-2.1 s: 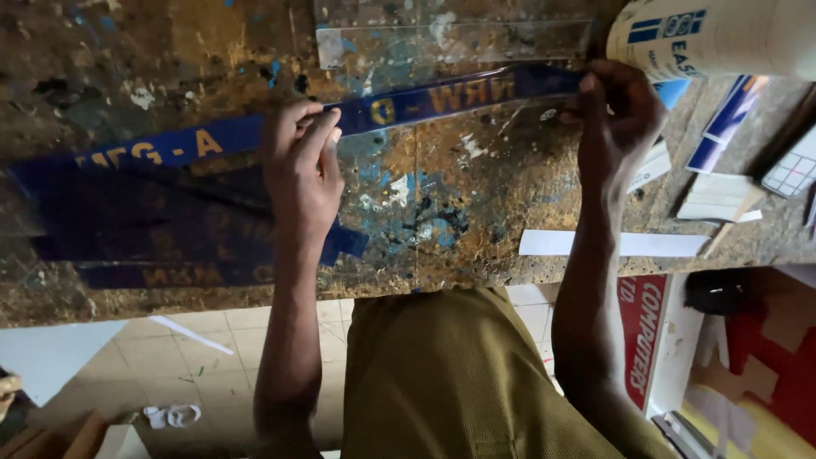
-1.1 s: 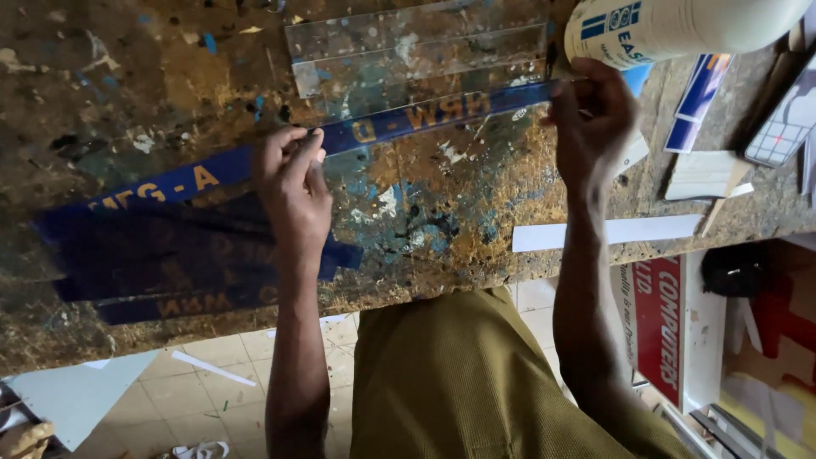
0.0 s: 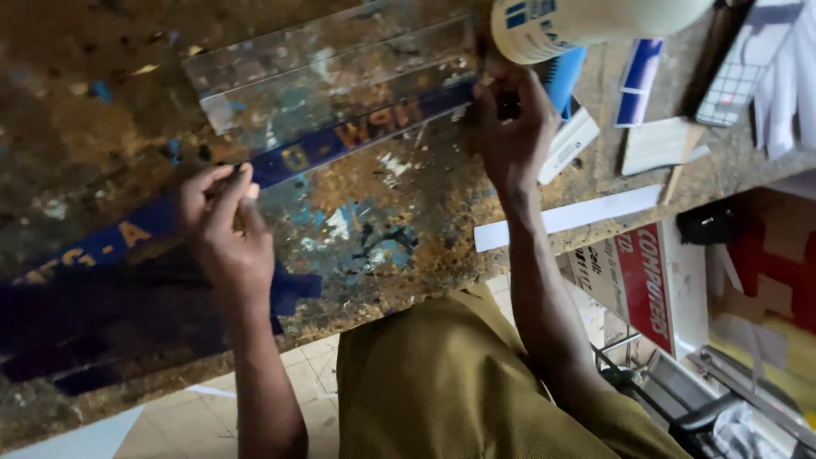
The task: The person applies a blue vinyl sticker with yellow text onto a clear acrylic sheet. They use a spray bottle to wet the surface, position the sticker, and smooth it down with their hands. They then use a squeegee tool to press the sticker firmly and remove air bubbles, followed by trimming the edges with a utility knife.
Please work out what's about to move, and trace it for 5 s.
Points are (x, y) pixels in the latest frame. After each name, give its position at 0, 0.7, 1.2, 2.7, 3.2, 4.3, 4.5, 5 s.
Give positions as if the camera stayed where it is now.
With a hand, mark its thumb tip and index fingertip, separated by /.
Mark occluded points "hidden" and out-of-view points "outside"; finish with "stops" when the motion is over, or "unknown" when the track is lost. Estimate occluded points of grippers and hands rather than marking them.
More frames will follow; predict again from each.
blue "NRW - D" vinyl sticker on clear acrylic strip: (363, 131) (364, 131) (373, 128) (375, 150) (375, 159) (383, 165) (379, 167) (376, 164)
left hand: (238, 192)/(250, 167) (246, 186)/(250, 165) (254, 183)/(257, 163) (477, 129)/(489, 115) (479, 161)/(485, 160) (487, 163)/(477, 169) stops
right hand: (486, 88)/(492, 75) (480, 91)/(498, 84) (487, 94)/(481, 83) (484, 154)/(484, 150) (485, 189)/(479, 183) (486, 202)/(484, 196) (474, 202)/(484, 193) (474, 206)/(472, 193)

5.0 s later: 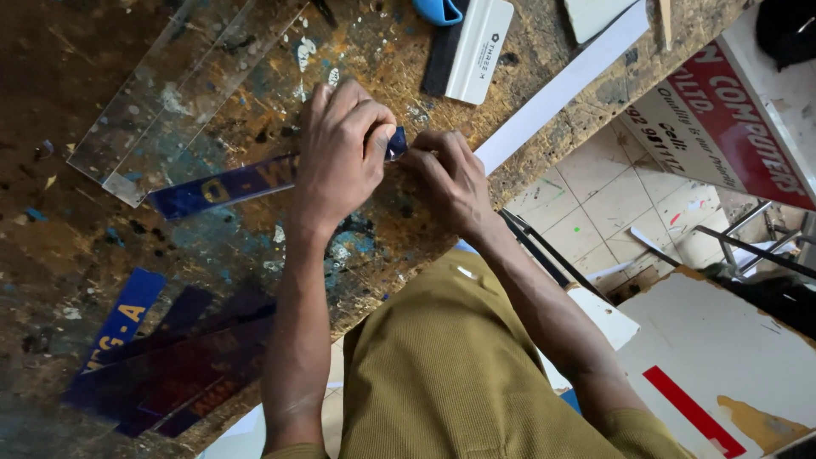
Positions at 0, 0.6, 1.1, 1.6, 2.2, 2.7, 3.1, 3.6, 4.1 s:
left hand: (389, 122)/(386, 133) (393, 123)/(387, 133) (394, 126)/(385, 136) (396, 126)/(385, 133) (380, 161)/(375, 160) (386, 157)/(380, 155) (387, 159)/(381, 160) (316, 186)/(310, 169) (294, 183)/(302, 178)
right hand: (413, 167)/(405, 154) (409, 165)/(407, 150) (412, 167)/(407, 150) (419, 159)/(412, 148) (416, 152)/(406, 149) (415, 151)/(405, 149) (418, 153)/(404, 151) (408, 145)/(402, 143) (410, 142)/(401, 143)

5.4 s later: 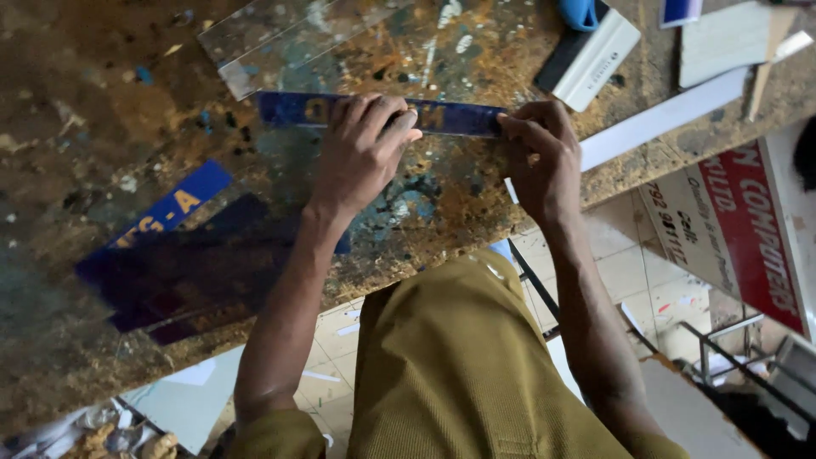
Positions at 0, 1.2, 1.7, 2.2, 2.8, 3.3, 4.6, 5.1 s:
left hand: (414, 128)/(409, 117) (400, 135)/(391, 117) (398, 130)/(394, 115) (391, 123)/(392, 123) (392, 124)/(396, 126) (403, 130)/(404, 105) (399, 122)/(404, 114) (406, 127)/(407, 100)
right hand: (506, 127)/(501, 123) (425, 137)/(419, 124) (414, 131)/(409, 123) (415, 128)/(413, 129) (415, 135)/(418, 128) (417, 134)/(422, 114) (417, 131)/(425, 107) (419, 132)/(425, 108)

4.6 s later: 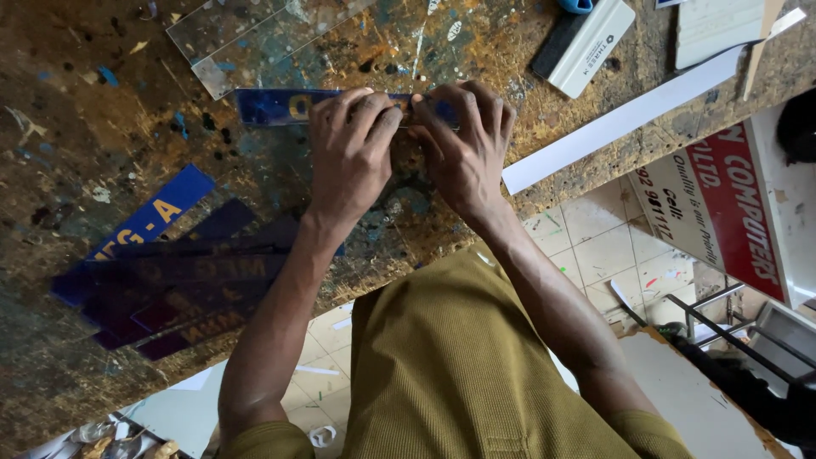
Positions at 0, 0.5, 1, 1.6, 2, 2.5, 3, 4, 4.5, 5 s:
left hand: (392, 115)/(396, 106) (398, 120)/(399, 92) (395, 120)/(395, 114) (397, 118)/(398, 110) (396, 120)/(403, 95) (403, 128)/(406, 96) (411, 143)/(417, 102) (443, 157)/(448, 121) (471, 159)/(486, 122) (460, 165)/(472, 128)
right hand: (411, 123)/(418, 97) (412, 124)/(418, 99) (420, 121)/(417, 104) (418, 123)/(417, 102) (419, 121)/(416, 98) (418, 134)/(421, 106) (450, 163)/(454, 135) (454, 179)/(470, 145) (467, 179)/(483, 147) (475, 179)/(476, 153)

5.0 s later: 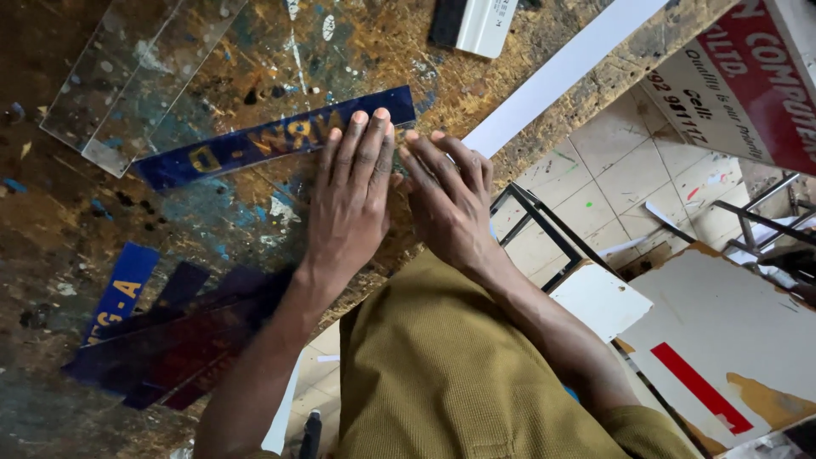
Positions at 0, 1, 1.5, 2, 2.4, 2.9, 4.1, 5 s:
blue "NRW - D" vinyl sticker on clear acrylic strip: (277, 139) (274, 140) (276, 138) (276, 137) (277, 139) (275, 132) (294, 129) (298, 129)
left hand: (391, 169)/(390, 126) (388, 174)/(354, 119) (407, 141)/(400, 95) (392, 104)/(391, 72) (403, 101)/(389, 96) (404, 90)/(392, 91) (258, 142)/(255, 141) (262, 143)/(259, 137)
right hand: (411, 180)/(401, 153) (412, 152)/(415, 105) (416, 153)/(421, 116) (421, 143)/(422, 112) (421, 130)/(422, 102) (411, 106)/(422, 109) (432, 96)/(437, 107) (438, 94)/(449, 69)

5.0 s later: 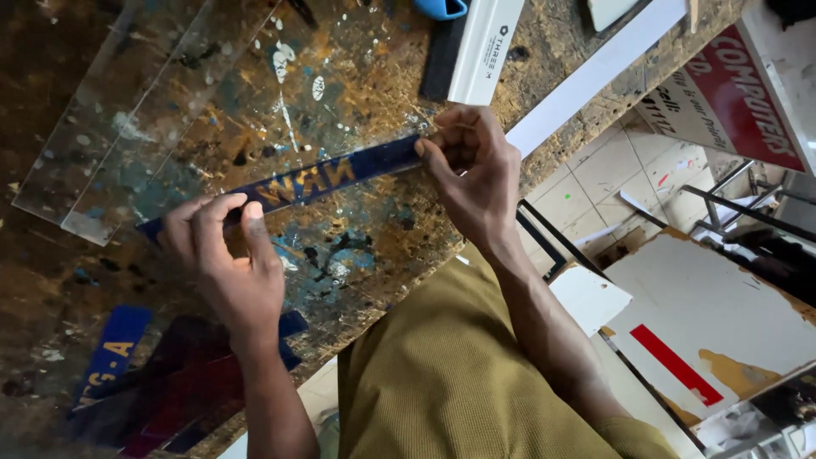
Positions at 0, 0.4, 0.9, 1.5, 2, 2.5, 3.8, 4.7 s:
left hand: (249, 204)/(245, 198) (272, 200)/(261, 183) (390, 126)/(390, 132) (391, 126)/(392, 126) (394, 119)/(392, 125) (405, 111)/(399, 124) (435, 103)/(389, 119) (387, 135)/(394, 127)
right hand: (425, 144)/(435, 121) (424, 141)/(437, 115) (421, 139)/(442, 119) (420, 140)/(439, 131) (422, 135)/(440, 134) (427, 178)/(416, 143) (423, 185)/(424, 144) (415, 181)/(418, 130)

